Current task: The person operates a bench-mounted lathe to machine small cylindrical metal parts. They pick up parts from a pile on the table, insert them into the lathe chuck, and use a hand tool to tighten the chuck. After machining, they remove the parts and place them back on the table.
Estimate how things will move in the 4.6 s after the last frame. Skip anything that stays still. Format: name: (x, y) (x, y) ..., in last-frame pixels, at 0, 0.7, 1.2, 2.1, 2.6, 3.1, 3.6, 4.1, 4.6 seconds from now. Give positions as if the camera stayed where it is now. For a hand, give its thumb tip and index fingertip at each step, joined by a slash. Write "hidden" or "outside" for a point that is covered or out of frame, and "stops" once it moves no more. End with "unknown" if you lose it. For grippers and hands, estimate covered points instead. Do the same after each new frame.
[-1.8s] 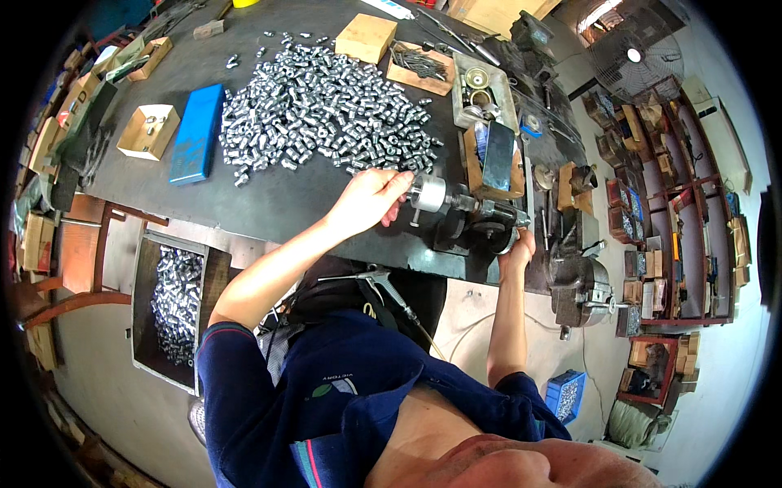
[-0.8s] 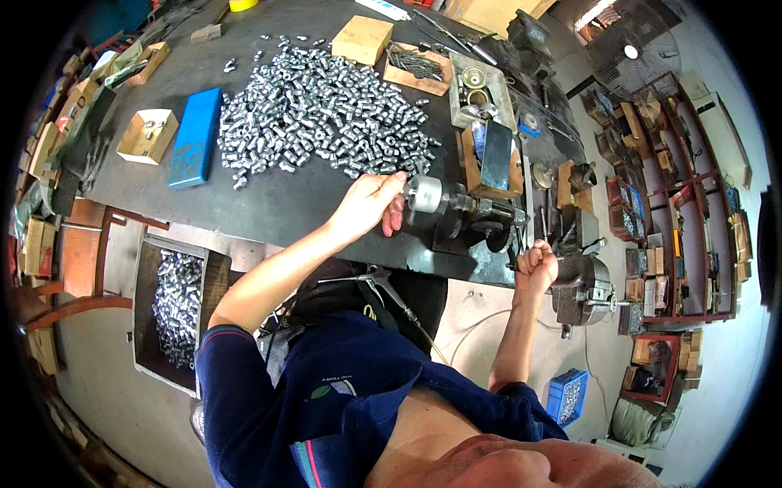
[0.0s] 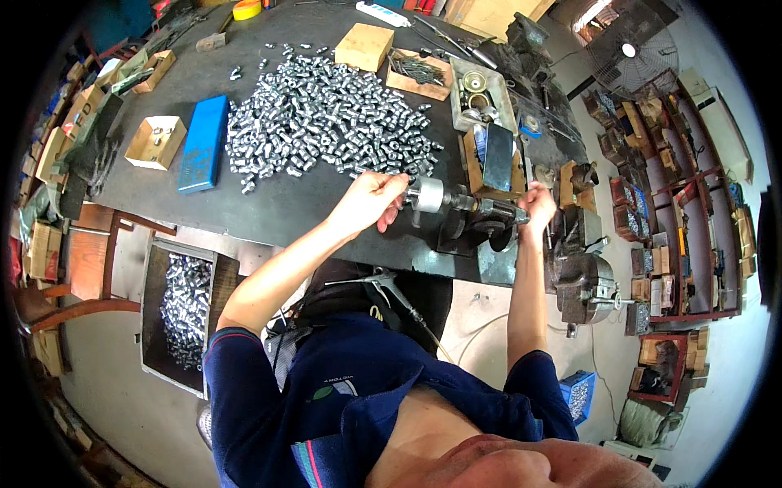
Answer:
small metal fitting: (407, 192) (384, 237) (365, 262) (370, 281) (361, 271) (360, 289) (378, 228) (406, 192) (406, 190)
air blow gun: (384, 284) (384, 284) (431, 323) (452, 320) (400, 306) (441, 310) (400, 300) (385, 282) (385, 282)
lathe hand crank: (522, 210) (509, 247) stops
left hand: (406, 177)/(398, 205) (379, 247)/(380, 232) (363, 269)/(360, 254) (370, 282)/(374, 281) (356, 273)/(359, 268) (354, 287)/(358, 283) (373, 229)/(376, 224) (405, 194)/(409, 193) (406, 199)/(411, 190)
right hand: (537, 190)/(531, 186) (421, 315)/(420, 295) (438, 348)/(421, 338) (446, 342)/(449, 344) (412, 327)/(416, 324) (445, 333)/(447, 331) (408, 321)/(407, 318) (472, 300)/(463, 290) (539, 253)/(537, 248)

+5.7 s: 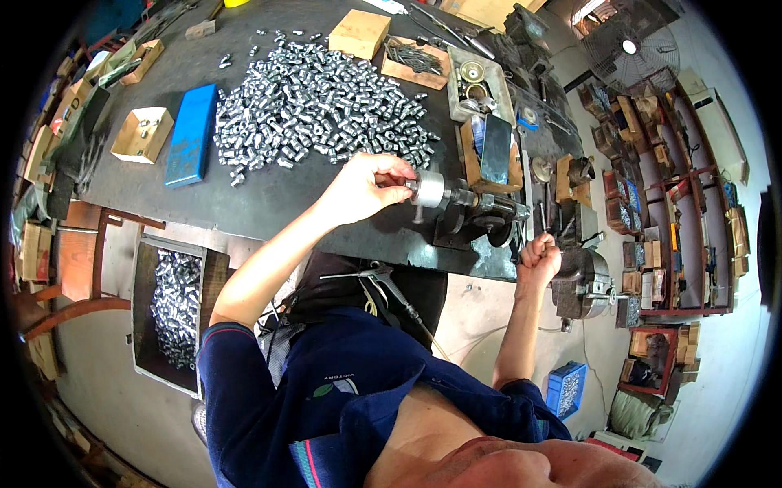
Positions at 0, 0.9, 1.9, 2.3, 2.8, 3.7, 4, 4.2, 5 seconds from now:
small metal fitting: (409, 184) (405, 185) (245, 210) hidden hidden hidden hidden hidden hidden
small metal fitting: hidden hidden hidden hidden (365, 192) (405, 182) stops
lathe hand crank: (517, 244) (527, 208) (527, 214) (520, 242) (510, 236) (516, 241) (530, 217) (520, 204) (519, 242)
left hand: (408, 190)/(415, 181) (406, 173)/(394, 196) (228, 209)/(232, 228) (182, 249)/(178, 253) (368, 179)/(355, 175) (404, 186)/(409, 179) (404, 192)/(408, 180) (407, 190)/(410, 180) (410, 185)/(408, 188)
right hand: (549, 241)/(544, 239) (553, 189)/(551, 187) (558, 200)/(556, 197) (552, 252)/(550, 248) (525, 235)/(522, 233) (544, 243)/(540, 238) (563, 195)/(559, 191) (539, 179)/(533, 177) (548, 237)/(545, 233)

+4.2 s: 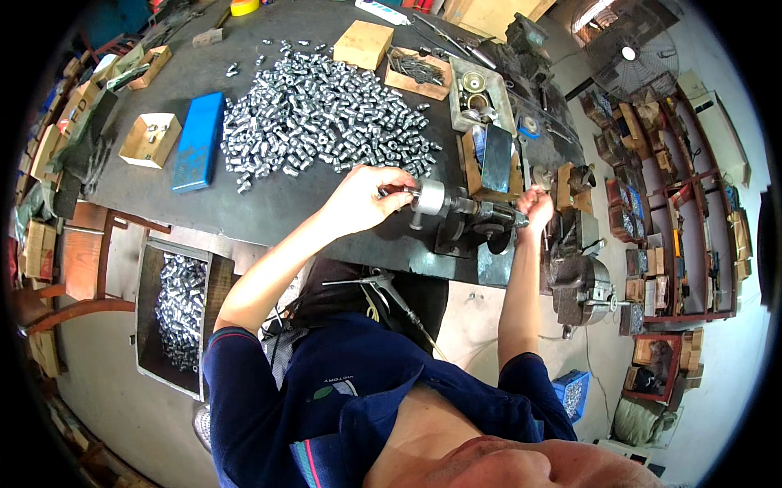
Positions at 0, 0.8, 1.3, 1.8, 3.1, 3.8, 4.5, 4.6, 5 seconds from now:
small metal fitting: hidden hidden hidden hidden hidden (391, 206) (411, 193) stops
lathe hand crank: (520, 212) (519, 250) (520, 213) (513, 249) (519, 234) (516, 237) (518, 249) (519, 247) (525, 242)
left hand: (409, 199)/(413, 189) (412, 194)/(410, 197) (410, 185)/(399, 207) (402, 182)/(394, 203) (382, 200)/(364, 199) (388, 203)/(394, 194) (405, 196)/(412, 187) stops
right hand: (540, 188)/(534, 186) (549, 246)/(546, 241) (535, 189)/(528, 186) (535, 247)/(530, 246) (526, 234)/(522, 227) (527, 238)/(522, 235) (544, 252)/(538, 249) (544, 252)/(540, 248) (560, 239)/(554, 234)

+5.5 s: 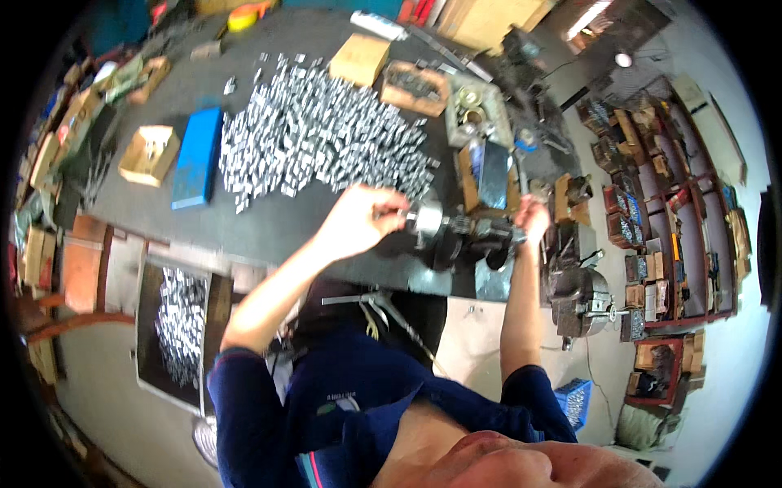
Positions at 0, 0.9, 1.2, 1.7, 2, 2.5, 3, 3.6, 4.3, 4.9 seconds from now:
small metal fitting: (404, 213) (403, 211) (404, 210) (406, 211) (402, 213) (400, 209) (305, 211) hidden hidden hidden
lathe hand crank: (518, 228) (515, 224) (514, 223) (519, 226) (518, 254) (512, 227) (529, 255) stops
left hand: (399, 221)/(404, 210) (402, 217)/(407, 206) (402, 218)/(407, 208) (404, 215)/(408, 211) (403, 213)/(404, 212) (398, 211)/(401, 203) (301, 213)/(302, 204) (163, 321)/(162, 324) (353, 210)/(345, 195) (351, 204)/(345, 197)
right hand: (533, 201)/(526, 198) (535, 198)/(529, 192) (526, 198)/(519, 194) (537, 200)/(531, 194) (559, 255)/(553, 248) (531, 204)/(524, 198) (595, 310)/(597, 295) (601, 434)/(639, 436) (580, 350)/(564, 313) (535, 283)/(532, 272)

